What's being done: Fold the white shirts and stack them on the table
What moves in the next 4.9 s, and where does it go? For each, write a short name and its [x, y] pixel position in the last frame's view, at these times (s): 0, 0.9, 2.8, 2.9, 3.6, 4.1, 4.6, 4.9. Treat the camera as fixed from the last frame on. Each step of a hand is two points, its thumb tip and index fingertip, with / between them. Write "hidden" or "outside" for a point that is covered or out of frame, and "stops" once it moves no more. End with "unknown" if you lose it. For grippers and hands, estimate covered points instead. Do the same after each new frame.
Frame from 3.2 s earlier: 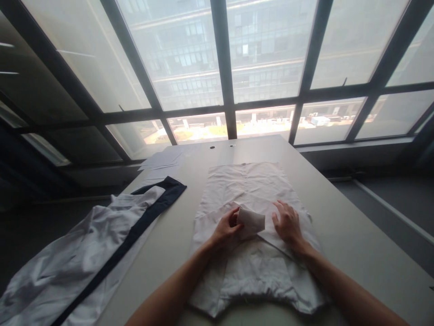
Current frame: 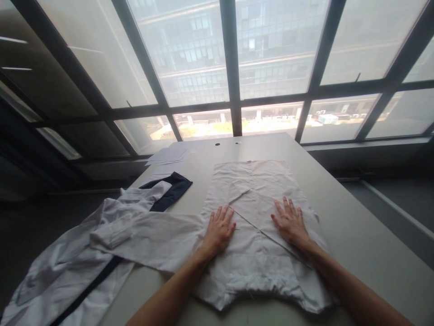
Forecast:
white long-sleeved shirt: [255, 221] [252, 220] [254, 220] [255, 218] [251, 208] stops
left hand: [234, 223]/[233, 210] [234, 221]/[233, 208] [233, 220]/[232, 209] [233, 220]/[233, 208] [224, 220]/[225, 208] [237, 227]/[242, 217] [239, 227]/[238, 230] [241, 234]/[238, 236]
right hand: [275, 214]/[276, 202] [244, 203]/[242, 197] unknown

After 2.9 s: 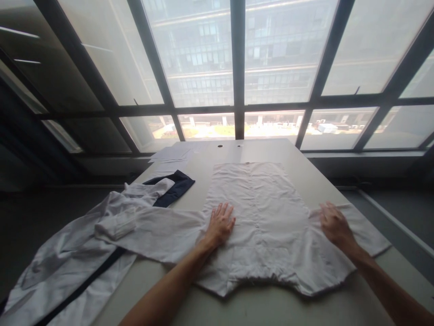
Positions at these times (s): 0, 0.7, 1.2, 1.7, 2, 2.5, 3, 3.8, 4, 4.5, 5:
white long-sleeved shirt: [255, 219] [251, 209] [251, 206] [251, 206] [251, 206] [254, 208] stops
left hand: [233, 219]/[233, 208] [225, 220]/[226, 207] [238, 226]/[242, 217] [239, 226]/[238, 229] [241, 233]/[238, 235] [243, 257]/[251, 259] [252, 252]/[258, 229] [252, 251]/[258, 230] [252, 251]/[258, 230] [244, 233]/[244, 215] [243, 233]/[244, 215]

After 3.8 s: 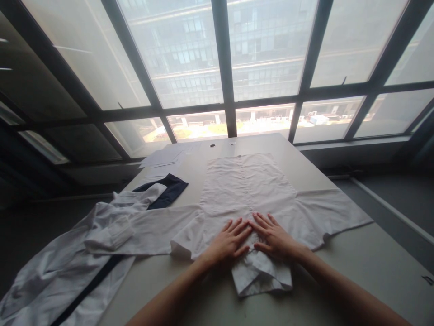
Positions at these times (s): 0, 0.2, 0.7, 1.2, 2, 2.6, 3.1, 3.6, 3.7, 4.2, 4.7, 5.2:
left hand: [249, 250]/[254, 227] [249, 250]/[254, 228] [240, 232]/[239, 214] [240, 232]/[239, 214] unknown
right hand: [255, 245]/[248, 221] [255, 245]/[248, 221] [262, 224]/[261, 208] [262, 224]/[261, 208] [262, 224]/[261, 208] [262, 224]/[261, 208] [262, 218]/[256, 208] [300, 195]/[285, 192] [311, 194]/[299, 189] [278, 204]/[259, 203] [303, 197]/[292, 192] [302, 197]/[290, 192]

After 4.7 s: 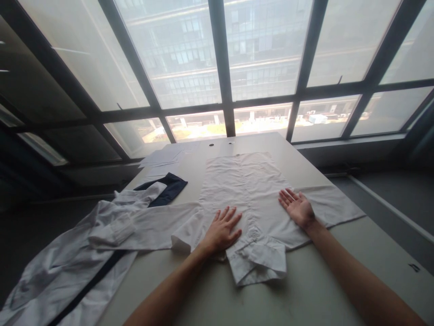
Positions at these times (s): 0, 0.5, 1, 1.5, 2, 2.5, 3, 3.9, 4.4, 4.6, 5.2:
left hand: [240, 231]/[241, 214] [225, 212]/[233, 209] [205, 202]/[208, 195] [233, 224]/[234, 209] [234, 225]/[234, 209] [234, 225]/[234, 209] [234, 225]/[234, 209] [233, 225]/[233, 209] [257, 219]/[255, 204] [261, 225]/[259, 209] [260, 225]/[259, 207]
right hand: [299, 193]/[289, 188] [298, 194]/[287, 189] [291, 193]/[283, 190] [265, 214]/[264, 202] unknown

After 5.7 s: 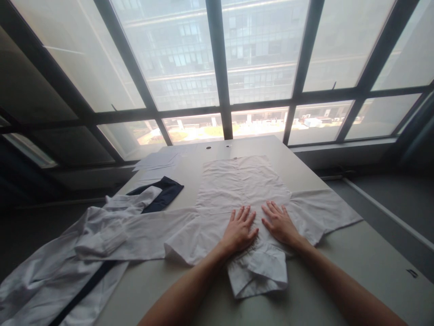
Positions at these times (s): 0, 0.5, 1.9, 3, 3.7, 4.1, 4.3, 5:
right hand: [264, 219]/[262, 207] [263, 219]/[262, 207] [263, 219]/[262, 207] [264, 211]/[262, 202] [295, 178]/[283, 175] [256, 189]/[246, 197] [280, 173]/[272, 171] [295, 194]/[285, 192]

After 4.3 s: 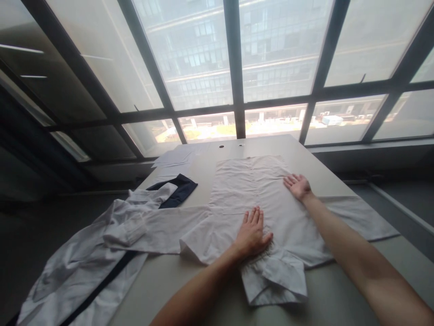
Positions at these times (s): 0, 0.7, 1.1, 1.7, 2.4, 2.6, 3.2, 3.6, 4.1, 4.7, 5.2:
white long-sleeved shirt: [258, 212] [258, 211] [259, 212] [259, 212] [261, 216] [264, 228] stops
left hand: [273, 234]/[263, 211] [273, 234]/[263, 211] [265, 223]/[258, 203] [252, 219]/[252, 208] [237, 238]/[239, 222] [238, 250]/[241, 231] [239, 252]/[243, 233] [246, 222]/[250, 220] [220, 186]/[224, 184] [231, 180]/[236, 176] [219, 199]/[223, 197]
right hand: [298, 175]/[288, 172] [315, 198]/[304, 195] [279, 216]/[274, 208] [274, 221]/[271, 209] [276, 227]/[272, 213] [280, 239]/[275, 223] [254, 230]/[252, 233] unknown

